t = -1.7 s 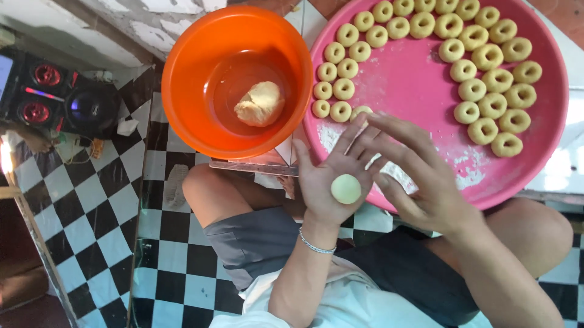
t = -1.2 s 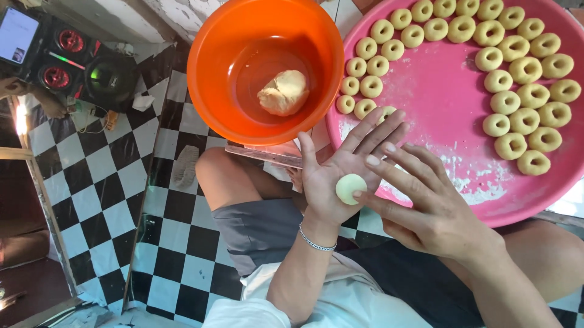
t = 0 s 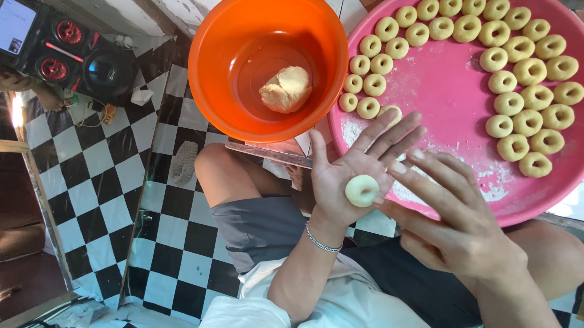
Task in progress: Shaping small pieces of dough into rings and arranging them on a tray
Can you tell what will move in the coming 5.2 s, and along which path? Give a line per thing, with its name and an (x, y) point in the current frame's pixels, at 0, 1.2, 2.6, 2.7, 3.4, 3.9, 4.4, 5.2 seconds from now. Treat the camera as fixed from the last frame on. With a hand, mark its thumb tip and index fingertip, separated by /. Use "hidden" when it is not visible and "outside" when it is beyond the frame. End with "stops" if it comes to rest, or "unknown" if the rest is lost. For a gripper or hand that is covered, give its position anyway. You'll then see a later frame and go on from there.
small pale dough piece: (362, 190) (374, 200) (380, 192) (382, 192) (375, 191) (370, 192) (369, 195) (382, 189)
left hand: (314, 125)/(396, 110) (320, 140)/(402, 115) (340, 122)/(434, 129) (342, 123)/(434, 128) (328, 128)/(419, 121) (322, 131)/(409, 120) (322, 136)/(406, 121) (343, 130)/(417, 124)
right hand: (397, 222)/(380, 201) (383, 216)/(381, 206) (397, 209)/(387, 191) (393, 208)/(386, 192) (381, 207)/(383, 197) (378, 211)/(374, 197) (376, 210)/(374, 199) (392, 191)/(387, 186)

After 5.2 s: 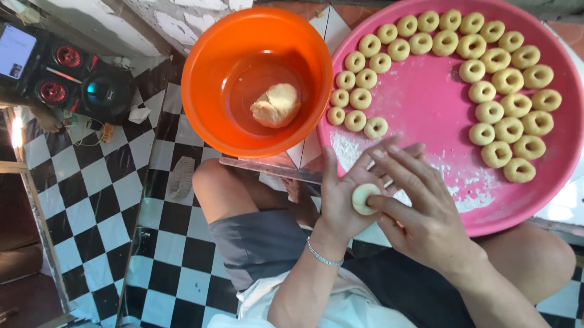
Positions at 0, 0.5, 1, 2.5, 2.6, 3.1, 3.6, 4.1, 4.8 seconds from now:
small pale dough piece: (367, 199) (362, 200) (362, 206) (360, 199) (361, 202) (373, 204) (368, 195) (379, 195) (374, 190)
left hand: (328, 143)/(398, 135) (326, 143)/(395, 138) (327, 144)/(397, 142) (325, 150)/(389, 144) (325, 151)/(389, 145) (337, 146)/(403, 145) (334, 142)/(399, 140) (341, 142)/(407, 135) (338, 139)/(404, 127)
right hand: (376, 200)/(371, 196) (375, 209)/(366, 205) (379, 223)/(365, 213) (370, 223)/(366, 209) (372, 224)/(367, 209) (375, 216)/(376, 207) (374, 211)/(370, 197) (387, 221)/(378, 207) (384, 212)/(375, 198)

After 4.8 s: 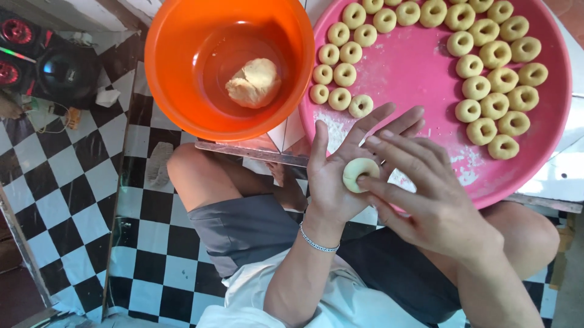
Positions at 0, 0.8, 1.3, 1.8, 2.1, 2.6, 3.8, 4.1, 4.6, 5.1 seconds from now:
small pale dough piece: (360, 175) (370, 187) (346, 169) (351, 176) (352, 184) (373, 170) (345, 188) (346, 190) (350, 193) (351, 193)
left hand: (321, 121)/(391, 106) (340, 130)/(405, 115) (303, 116)/(375, 99) (312, 124)/(380, 105) (305, 120)/(375, 95) (312, 123)/(373, 100) (303, 127)/(374, 100) (305, 130)/(380, 106) (312, 134)/(388, 119) (311, 128)/(382, 112)
right hand: (371, 197)/(361, 183) (374, 204)/(373, 194) (377, 189)/(372, 178) (351, 191)/(353, 180) (365, 197)/(374, 189) (371, 178)/(380, 170) (353, 207)/(348, 193) (359, 206)/(350, 193) (360, 203)/(355, 197) (355, 201)/(358, 196)

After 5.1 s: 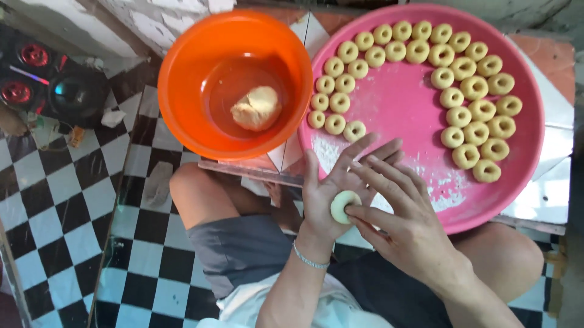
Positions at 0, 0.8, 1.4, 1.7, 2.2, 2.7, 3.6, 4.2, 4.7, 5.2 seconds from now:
small pale dough piece: (346, 207) (336, 198) (341, 225) (342, 211) (323, 195) (324, 197) (342, 191) (341, 198) (340, 196) (351, 192)
left hand: (309, 147)/(373, 134) (294, 148)/(349, 132) (312, 157)/(369, 138) (304, 151)/(363, 133) (278, 147)/(342, 120) (281, 147)/(347, 123) (326, 146)/(369, 141) (330, 149)/(369, 148) (321, 154)/(367, 143) (339, 155)/(375, 148)
right hand: (349, 215)/(352, 210) (342, 224)/(338, 203) (351, 231)/(334, 224) (353, 210)/(344, 197) (351, 214)/(334, 200) (345, 213)/(328, 202) (357, 212)/(345, 198) (355, 209)/(343, 202) (355, 219)/(343, 205) (362, 209)/(355, 202)

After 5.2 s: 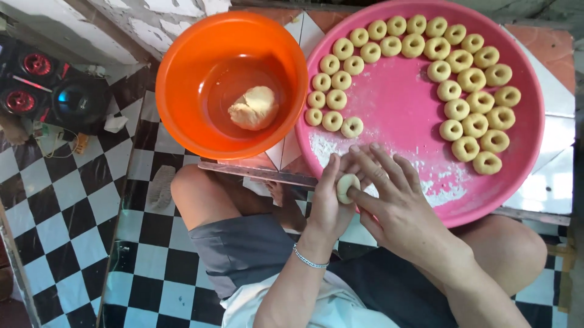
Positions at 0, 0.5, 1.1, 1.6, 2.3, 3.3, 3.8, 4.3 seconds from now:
small pale dough piece: (348, 189) (359, 186) (341, 184) (338, 183) (343, 193) (383, 167) (382, 175) (387, 178)
left hand: (334, 153)/(370, 145) (335, 145)/(384, 141) (318, 139)/(368, 127) (329, 155)/(366, 141) (347, 167)/(371, 142) (373, 184)/(379, 158) (376, 183)/(374, 167) (385, 181)/(380, 175)
right hand: (359, 206)/(352, 199) (367, 202)/(359, 195) (352, 196)/(345, 187) (362, 195)/(357, 186) (353, 199)/(352, 192) (383, 177)/(391, 159) (383, 172)/(382, 159) (390, 174)/(387, 164)

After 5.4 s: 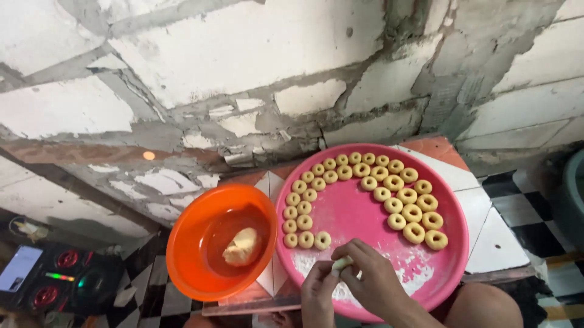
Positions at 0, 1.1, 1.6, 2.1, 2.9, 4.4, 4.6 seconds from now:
small pale dough piece: (342, 264) (324, 282) (321, 284) (317, 279) (317, 274) (345, 268) (340, 268)
left hand: (338, 271)/(344, 269) (326, 281)/(323, 277) (324, 282)/(316, 276) (318, 275)/(314, 272) (316, 280)/(310, 269) (330, 271)/(324, 253) (318, 267)/(324, 252)
right hand: (345, 271)/(336, 264) (333, 271)/(316, 271) (330, 280)/(316, 273) (325, 296)/(315, 268) (320, 283)/(314, 272) (350, 267)/(348, 255) (347, 274)/(342, 259)

